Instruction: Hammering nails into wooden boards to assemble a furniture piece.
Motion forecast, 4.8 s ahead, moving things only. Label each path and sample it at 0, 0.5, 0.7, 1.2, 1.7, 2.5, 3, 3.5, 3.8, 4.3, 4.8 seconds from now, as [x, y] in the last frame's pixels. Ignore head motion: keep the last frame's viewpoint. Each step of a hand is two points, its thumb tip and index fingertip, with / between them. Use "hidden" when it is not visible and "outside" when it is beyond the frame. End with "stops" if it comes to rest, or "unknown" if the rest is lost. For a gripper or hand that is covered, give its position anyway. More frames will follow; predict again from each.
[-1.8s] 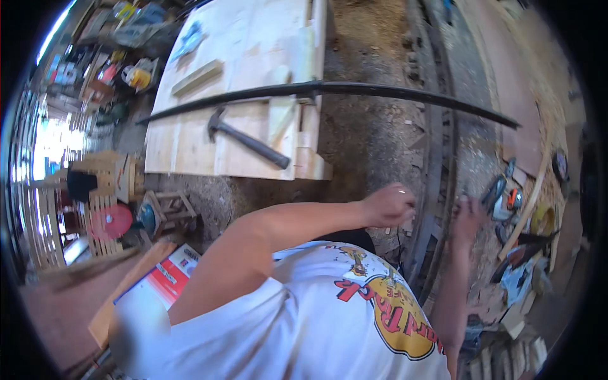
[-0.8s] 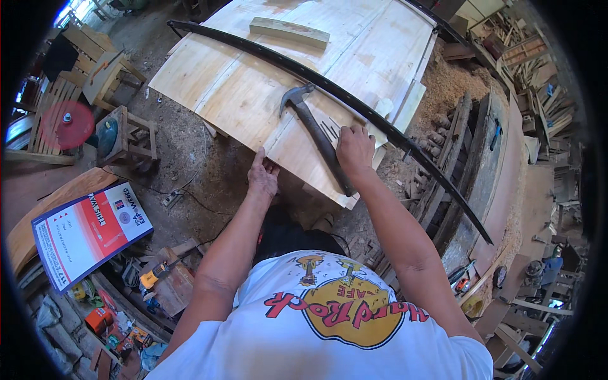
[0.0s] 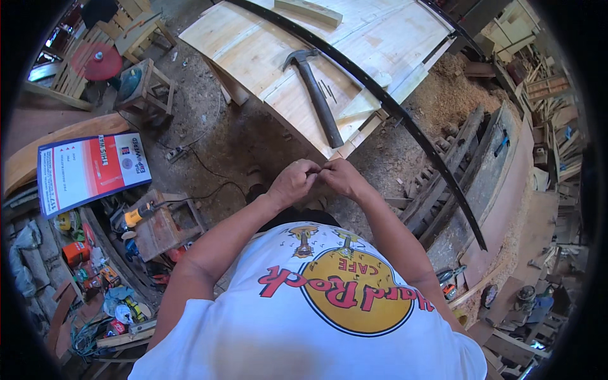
claw hammer: [314, 93] [314, 93] [314, 89] [330, 89] [349, 122] [383, 196] [386, 209] [380, 208] [378, 204] [377, 206] [381, 209]
steel nail: [319, 170] [289, 166] [269, 149] hidden hidden hidden hidden hidden hidden hidden hidden
left hand: [315, 176]/[317, 169] [281, 168]/[282, 165] [271, 153]/[274, 154] [278, 110]/[280, 107] [271, 110]/[274, 107] [295, 143]/[299, 141] [302, 151]/[305, 149] [304, 153]/[307, 152] [306, 157]/[309, 152] [301, 150]/[304, 148] [303, 150]/[305, 148]
right hand: [322, 175]/[323, 176] [295, 167]/[299, 175] [314, 108]/[324, 108] [323, 93]/[335, 87] [343, 130]/[348, 120] [376, 201]/[381, 191] [380, 210]/[384, 201] [374, 211]/[379, 201] [370, 210]/[376, 199] [369, 211]/[373, 202] [374, 212]/[377, 204]

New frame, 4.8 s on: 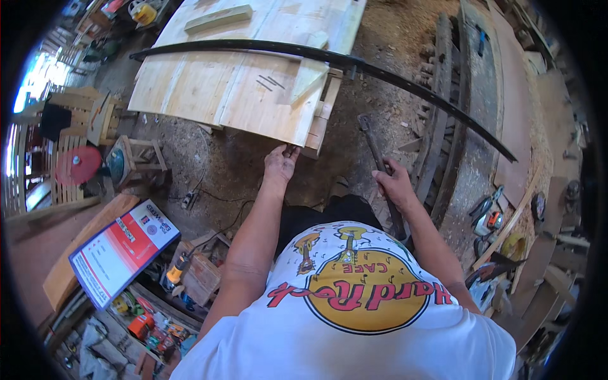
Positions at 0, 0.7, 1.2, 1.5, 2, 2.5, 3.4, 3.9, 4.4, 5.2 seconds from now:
claw hammer: [380, 166] [364, 150] [364, 154] [366, 154] [359, 142] [330, 131] [322, 130] [333, 130] [342, 139] [340, 129]
steel nail: hidden hidden [258, 134] [266, 123] [271, 121] [273, 123] [276, 124] [293, 128] stops
left hand: [282, 144]/[284, 142] [287, 139]/[287, 138] [263, 137]/[266, 136] [270, 126]/[271, 123] [274, 124]/[273, 121] [275, 126]/[274, 123] [276, 127]/[277, 125] [294, 131]/[294, 129] stops
right hand: [374, 173]/[376, 163] [362, 164]/[364, 154] [362, 169]/[365, 154] [361, 171]/[364, 157] [360, 164]/[364, 159] [333, 151]/[338, 139] [326, 150]/[330, 137] [337, 154]/[342, 139] [346, 159]/[351, 146] [343, 160]/[349, 141]

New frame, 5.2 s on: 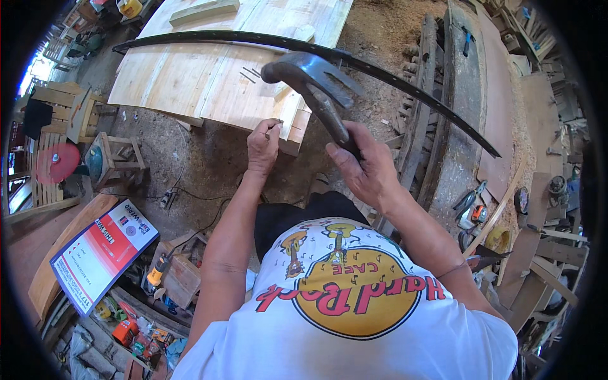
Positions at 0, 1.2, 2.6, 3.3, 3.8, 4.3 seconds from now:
claw hammer: [330, 119] [331, 136] [395, 102] [306, 91] [295, 85] [276, 80]
left hand: [278, 126]/[278, 123] [282, 130]/[282, 127] [263, 122]/[266, 133] [285, 137]/[252, 114] [291, 125]/[261, 93] [297, 124]/[267, 98]
right hand: [332, 150]/[339, 131] [328, 157]/[337, 149] [358, 133]/[365, 122] [304, 97]/[301, 91] [284, 96]/[283, 93] [284, 78]/[289, 75]

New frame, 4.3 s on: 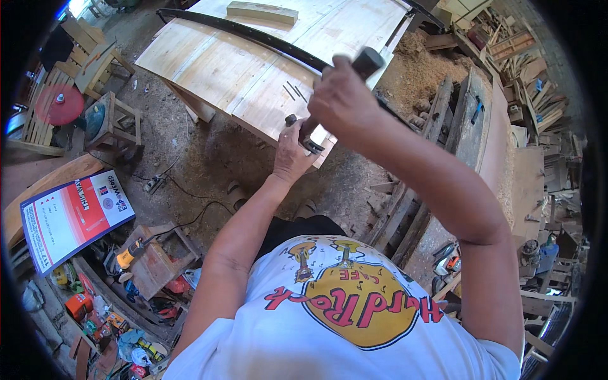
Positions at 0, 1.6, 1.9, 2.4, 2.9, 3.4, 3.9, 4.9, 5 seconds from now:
claw hammer: [321, 106] [301, 81] [333, 147] [337, 181] [311, 165] [348, 205] [319, 217] [291, 197] [284, 189]
steel nail: hidden hidden hidden hidden hidden [299, 99] [300, 104] [274, 177] [272, 175]
left hand: [320, 150]/[303, 119] [311, 146]/[293, 119] [299, 194]/[301, 160] [304, 192]/[309, 179] [262, 143]/[269, 137] [277, 111]/[274, 109] [295, 103]/[299, 101] [274, 166]/[277, 169] [269, 170]/[274, 173]
right hand: [337, 109]/[342, 108] [280, 69]/[279, 55] [323, 157]/[324, 157] [352, 195]/[358, 188] [314, 182]/[328, 185] [344, 218]/[350, 222] [311, 226]/[316, 236] [273, 191]/[275, 193] [270, 183]/[272, 184]

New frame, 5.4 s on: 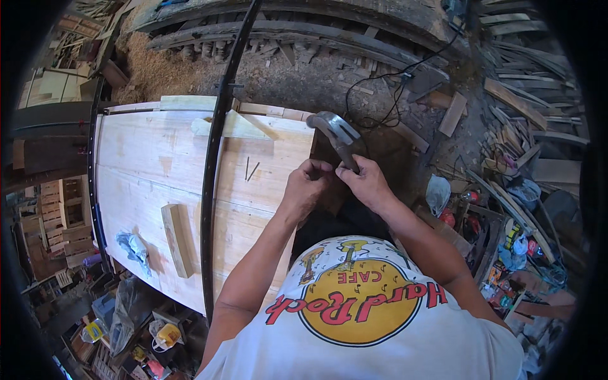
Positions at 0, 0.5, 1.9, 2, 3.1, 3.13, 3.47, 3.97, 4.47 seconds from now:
claw hammer: [348, 159] [346, 151] [360, 112] [357, 109] [339, 121] [337, 123] [452, 40] [399, 44] [357, 95]
steel nail: [333, 170] [330, 159] [299, 118] [301, 119] [303, 118] [302, 119] [303, 129] stops
left hand: [328, 179]/[328, 168] [327, 164]/[326, 160] [299, 122]/[297, 120] [300, 122]/[298, 120] [304, 123]/[302, 121] [304, 124]/[302, 121] [290, 150]/[281, 139] [281, 166]/[261, 158] [283, 166]/[263, 156]
right hand: [340, 171]/[341, 174] [336, 163]/[337, 170] [358, 124]/[362, 112] [355, 121]/[359, 112] [341, 122]/[352, 116] [341, 130]/[351, 125] [401, 12]/[410, 25] [384, 40]/[395, 45] [353, 108]/[367, 103]

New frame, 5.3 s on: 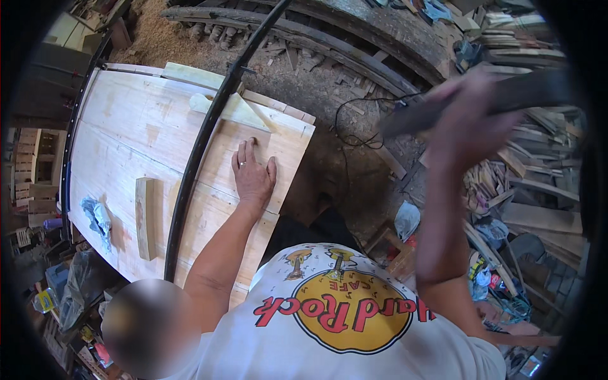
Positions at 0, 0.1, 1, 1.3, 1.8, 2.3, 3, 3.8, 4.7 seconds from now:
claw hammer: [499, 95] [359, 133] [423, 89] [344, 164] [339, 150] [370, 186] [362, 212] [364, 207] [319, 196]
steel nail: hidden hidden hidden hidden hidden hidden [243, 145] [306, 224] [270, 191]
left hand: [273, 160]/[254, 148] [275, 158]/[256, 146] [275, 160]/[255, 145] [278, 159]/[258, 142] [277, 158]/[258, 143] [269, 161]/[249, 139] [242, 153]/[238, 153] [295, 228]/[298, 224] [259, 185]/[261, 182]
right hand: [478, 67]/[470, 72] [352, 150]/[363, 144] [385, 106]/[395, 111] [338, 169]/[346, 167] [343, 168]/[354, 163] [373, 202]/[380, 198] [358, 227]/[366, 228] [345, 218]/[348, 217] [305, 206]/[305, 202]

